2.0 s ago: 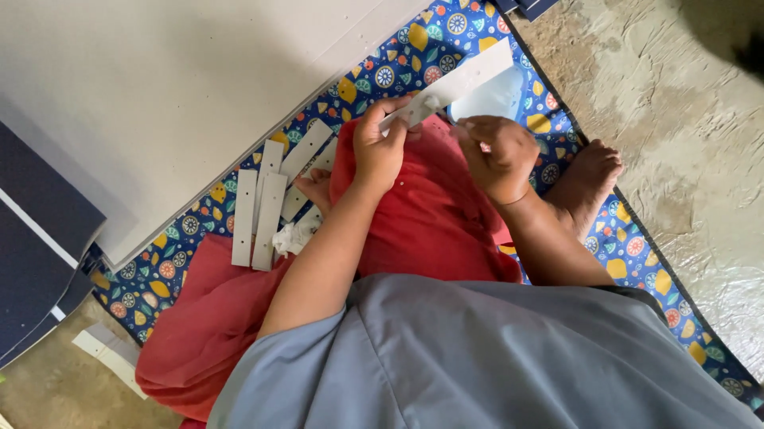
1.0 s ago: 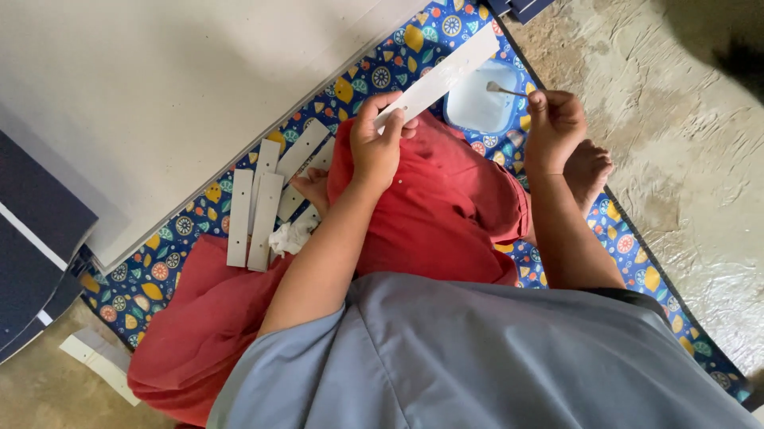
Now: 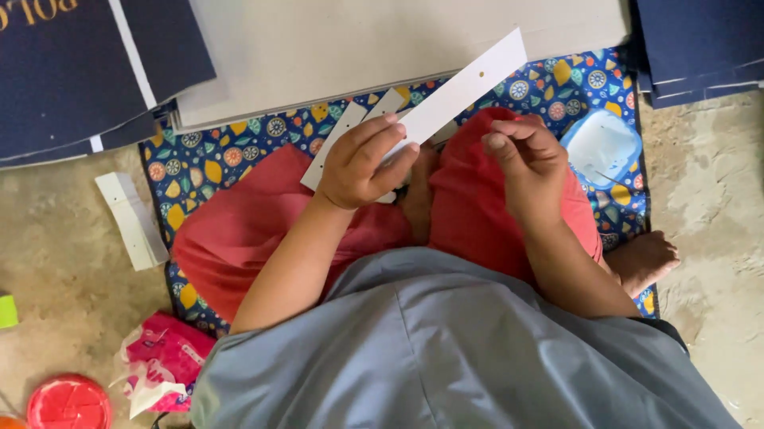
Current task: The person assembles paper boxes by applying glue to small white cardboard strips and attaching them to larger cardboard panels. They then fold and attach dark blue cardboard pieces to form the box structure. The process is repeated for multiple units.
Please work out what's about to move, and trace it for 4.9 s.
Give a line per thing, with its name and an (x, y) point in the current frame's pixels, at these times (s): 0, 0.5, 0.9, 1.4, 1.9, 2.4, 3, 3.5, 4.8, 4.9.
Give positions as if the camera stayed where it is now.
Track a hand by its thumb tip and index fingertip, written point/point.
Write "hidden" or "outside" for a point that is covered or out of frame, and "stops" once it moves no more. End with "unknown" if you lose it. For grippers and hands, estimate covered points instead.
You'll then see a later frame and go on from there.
white cardboard strip with two holes: (451, 98) (397, 108) (379, 95) (395, 102) (408, 9) (377, 17) (370, 20) (372, 13) (357, 45) (353, 31)
large pale cardboard panel: (394, 45) (394, 45) (394, 45) (394, 45) (394, 45) (377, 13) stops
left hand: (411, 144)/(417, 147) (365, 153)/(363, 157) (353, 138)/(350, 145) (382, 169)/(379, 165) (278, 112)/(269, 83) (274, 109)/(269, 88) (271, 98)/(275, 97) (302, 92)/(306, 90) (291, 120)/(261, 117) (278, 129)/(275, 139)
right hand: (494, 137)/(496, 131) (427, 134)/(431, 128) (400, 146)/(396, 134) (398, 132)/(390, 138) (390, 53)/(399, 45) (374, 60)/(377, 52) (362, 65)/(370, 59) (360, 66)/(375, 50) (360, 62)/(365, 44) (353, 61)/(359, 38)

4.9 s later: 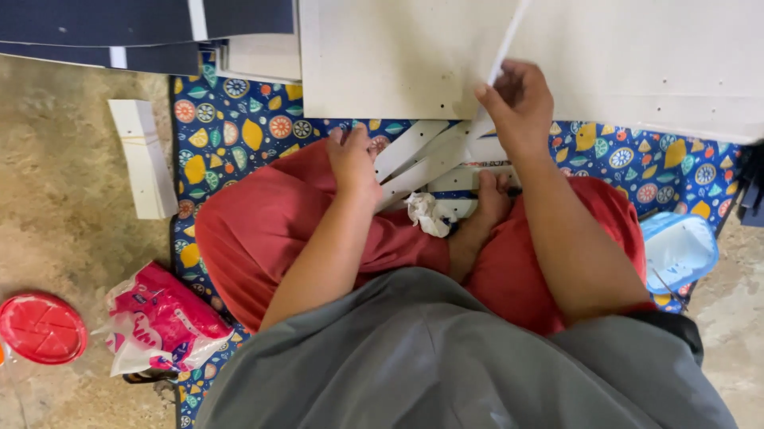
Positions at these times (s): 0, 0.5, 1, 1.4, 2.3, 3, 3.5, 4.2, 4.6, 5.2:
white cardboard strip with two holes: (500, 57) (438, 46) (394, 45) (397, 44) (402, 91) (399, 103) (398, 106) stops
large pale cardboard panel: (537, 57) (513, 50) (489, 37) (488, 38) (488, 35) (498, 47) (497, 49) (504, 44) stops
left hand: (358, 128)/(342, 126) (368, 107)/(370, 105) (367, 105)/(361, 93) (362, 106)/(356, 97) (324, 114)/(334, 111) (354, 110)/(350, 110) stops
right hand: (483, 92)/(502, 68) (441, 73)/(431, 57) (396, 71)/(386, 57) (401, 72)/(393, 53) (431, 109)/(421, 76) (428, 117)/(421, 88) (427, 120)/(420, 92) (444, 115)/(445, 92) (444, 117)/(446, 99) (444, 118)/(446, 103)

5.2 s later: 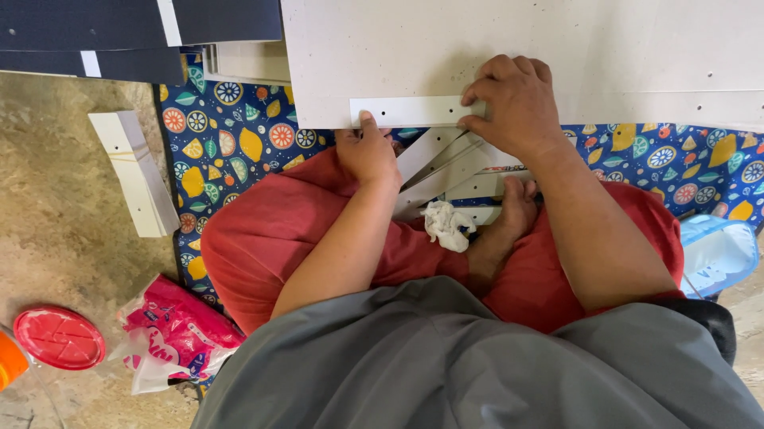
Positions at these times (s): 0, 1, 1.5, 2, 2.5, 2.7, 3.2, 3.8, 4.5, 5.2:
large pale cardboard panel: (552, 52) (553, 54) (555, 53) (555, 55) (559, 56) (559, 55) (562, 58) (569, 58) stops
right hand: (467, 123)/(471, 107) (464, 124)/(470, 102) (464, 122)/(470, 102) (465, 118)/(471, 102) (464, 112)/(474, 100) (466, 111)/(476, 100) (467, 111)/(475, 101) (470, 110)/(479, 102) (470, 110)/(480, 78) (476, 111)/(471, 96)

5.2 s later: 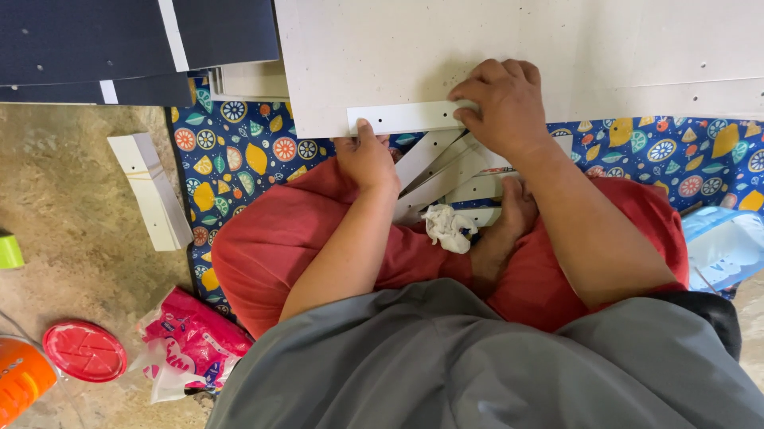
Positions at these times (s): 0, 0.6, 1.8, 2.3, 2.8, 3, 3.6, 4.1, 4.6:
white cardboard strip with two holes: (413, 117) (405, 114) (373, 129) (372, 124) (378, 129) (389, 117) (417, 113) stops
large pale cardboard panel: (547, 54) (532, 64) (460, 120) (448, 119) (483, 141) (518, 145) outside stops
crumpled white tissue: (448, 228) (448, 228) (369, 125) (410, 99) (451, 157) (463, 187) (450, 226) (481, 258) (481, 258)
white cardboard strip with two holes: hidden hidden hidden hidden hidden hidden hidden (461, 171) (537, 275)
left hand: (362, 123)/(356, 118) (361, 114)/(352, 112) (348, 114)/(351, 107) (347, 113)/(352, 107) (348, 109)/(343, 104) (357, 95)/(332, 88) (424, 179)/(426, 164) (462, 198)/(446, 166) (527, 305)/(540, 261)
right hand: (462, 113)/(455, 99) (423, 124)/(419, 111) (385, 129)/(377, 114) (415, 107)/(419, 91) (463, 162)/(465, 136) (470, 277)/(468, 257) (458, 242)/(461, 228) (479, 237)/(490, 221) (516, 338)/(550, 307)

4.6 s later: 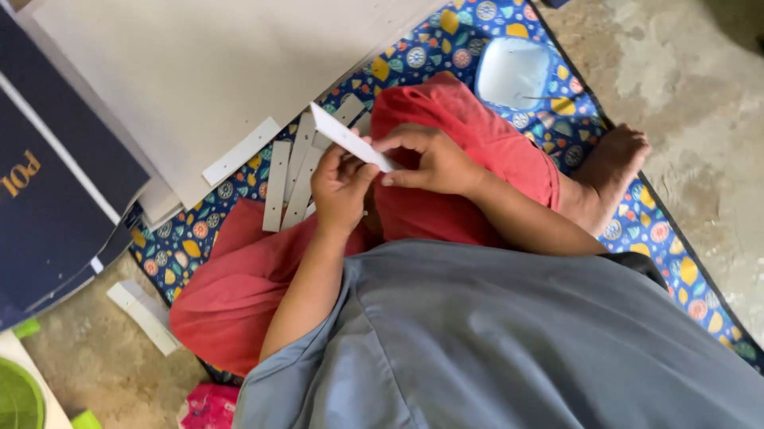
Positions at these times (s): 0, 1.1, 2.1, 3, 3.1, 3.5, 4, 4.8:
thin glue applicator stick: (540, 98) (564, 100) (532, 87) (492, 116) (492, 116) (577, 107) (531, 106) (527, 36)
white cardboard strip with two holes: (350, 138) (468, 74) (488, 109) (483, 108) (483, 108) (479, 112) (435, 113) (480, 138)
left hand: (380, 166)/(353, 133) (474, 101)/(462, 48) (491, 130)/(484, 90) (496, 126)/(479, 93) (494, 126)/(478, 95) (488, 121)/(476, 95) (437, 108)/(415, 106) (457, 172)/(418, 122)
right hand: (384, 187)/(375, 150) (570, 113)/(592, 96) (548, 77)/(552, 85) (533, 97)/(540, 103) (536, 96)/(543, 103) (626, 70)/(621, 74) (591, 85)/(590, 92) (592, 20)/(580, 39)

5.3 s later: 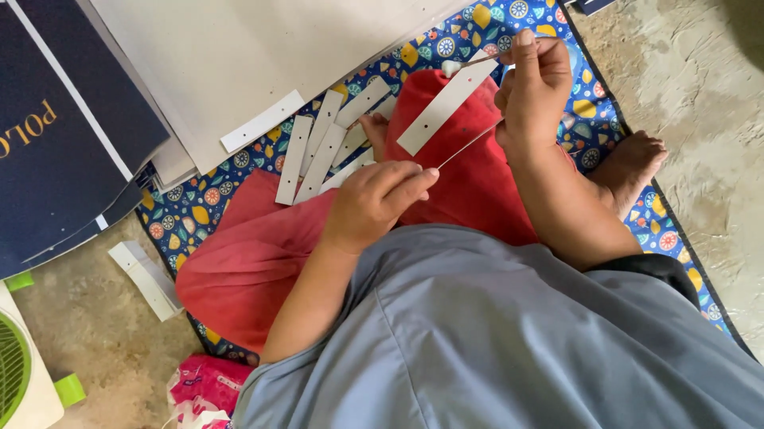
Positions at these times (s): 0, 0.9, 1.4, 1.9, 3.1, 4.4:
thin glue applicator stick: (480, 61) (444, 90) (431, 102) (411, 140) (434, 104) (520, 67)
white cardboard strip with two holes: (466, 148) (392, 125) (384, 125) (379, 120) (383, 125) (386, 117)
left hand: (427, 185)/(433, 170) (387, 169)/(354, 143) (374, 169)/(345, 144) (370, 167)/(339, 143) (374, 171)/(345, 147) (369, 173)/(337, 149)
right hand: (530, 37)/(526, 49) (496, 79)/(499, 93) (473, 107)/(472, 106) (441, 158)/(449, 151) (464, 118)/(472, 114) (574, 65)/(583, 75)

